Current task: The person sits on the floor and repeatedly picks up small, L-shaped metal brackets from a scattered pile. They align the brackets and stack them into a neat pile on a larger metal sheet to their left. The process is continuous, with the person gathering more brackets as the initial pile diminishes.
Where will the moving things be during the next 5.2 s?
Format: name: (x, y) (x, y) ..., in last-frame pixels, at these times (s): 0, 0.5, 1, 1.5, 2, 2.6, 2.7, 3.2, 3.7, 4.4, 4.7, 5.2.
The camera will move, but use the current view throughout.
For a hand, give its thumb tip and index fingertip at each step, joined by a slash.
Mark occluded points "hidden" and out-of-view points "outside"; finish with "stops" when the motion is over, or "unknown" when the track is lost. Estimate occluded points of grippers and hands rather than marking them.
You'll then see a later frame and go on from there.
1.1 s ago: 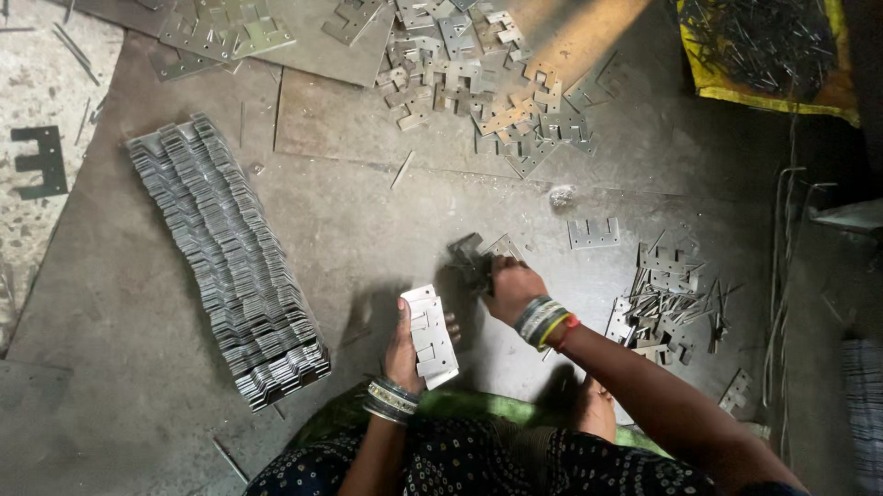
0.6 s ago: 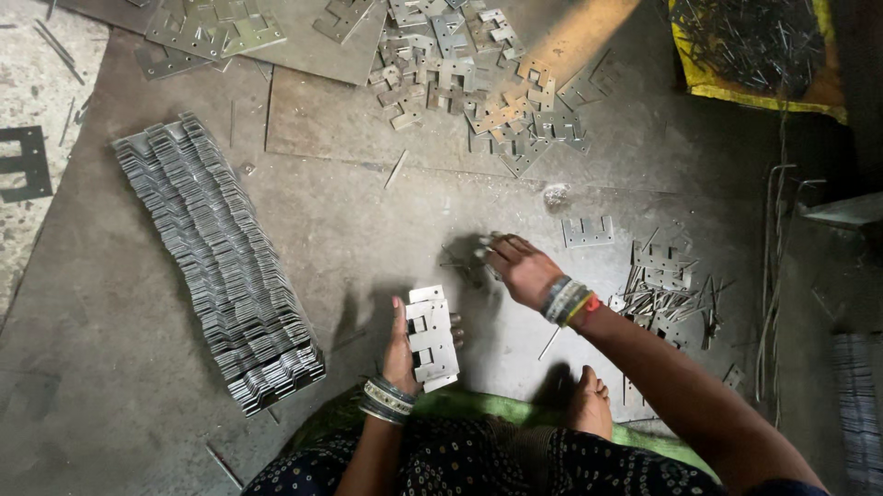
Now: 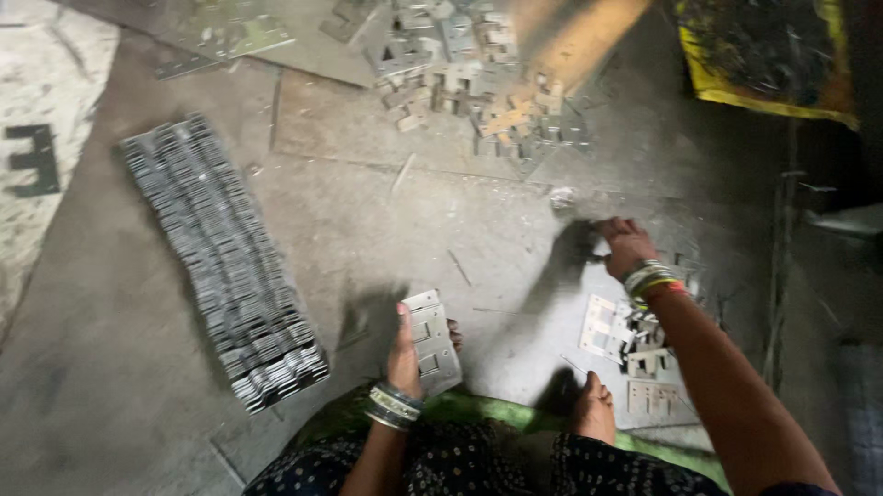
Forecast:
small stack of E-shaped metal plates: (432, 342) (412, 359) (381, 367) (392, 353) (396, 348) (412, 344) (414, 346) (420, 353) (451, 355) (493, 329) (468, 301) (471, 302)
grey E-shaped metal plate: (599, 240) (607, 247) (470, 297) (570, 252) (380, 191) hidden hidden hidden hidden hidden hidden hidden
left hand: (395, 308)/(443, 316) (374, 327)/(420, 329) (346, 337)/(382, 316) (368, 322)/(398, 312) (379, 326)/(406, 330) (398, 310)/(420, 304) (397, 310)/(420, 300) (401, 317)/(425, 311) (429, 309)/(467, 326) (505, 296)/(459, 255) (431, 282)/(435, 259) (445, 276)/(435, 252)
right hand: (611, 256)/(603, 226) (610, 265)/(610, 231) (484, 321)/(490, 294) (565, 258)/(571, 256) (384, 204)/(395, 188) (523, 352)/(521, 334) (518, 377)/(522, 351) (585, 315)/(590, 307) (553, 315)/(542, 312) (505, 337)/(502, 311) (476, 324)/(488, 281) (485, 321)/(488, 283)

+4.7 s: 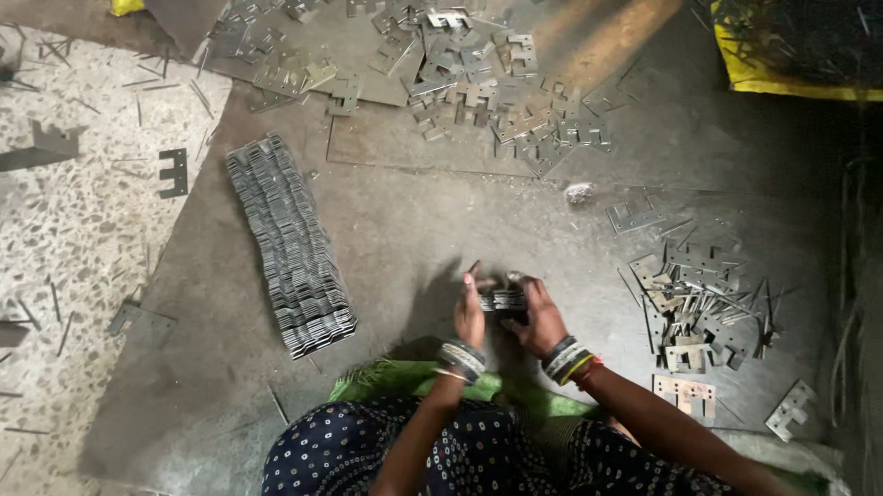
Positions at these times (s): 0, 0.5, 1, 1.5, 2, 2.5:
small stack of E-shaped metal plates: (501, 298) (503, 298) (502, 300) (503, 296) (443, 290) (433, 292)
left hand: (465, 279)/(474, 263) (476, 272)/(473, 255) (288, 335)/(256, 323) (288, 342)/(272, 340) (289, 339)/(281, 337) (287, 338)/(277, 333)
right hand: (508, 319)/(518, 279) (518, 317)/(518, 280) (525, 316)/(513, 287) (526, 313)/(516, 283) (465, 308)/(457, 278) (458, 318)/(451, 290)

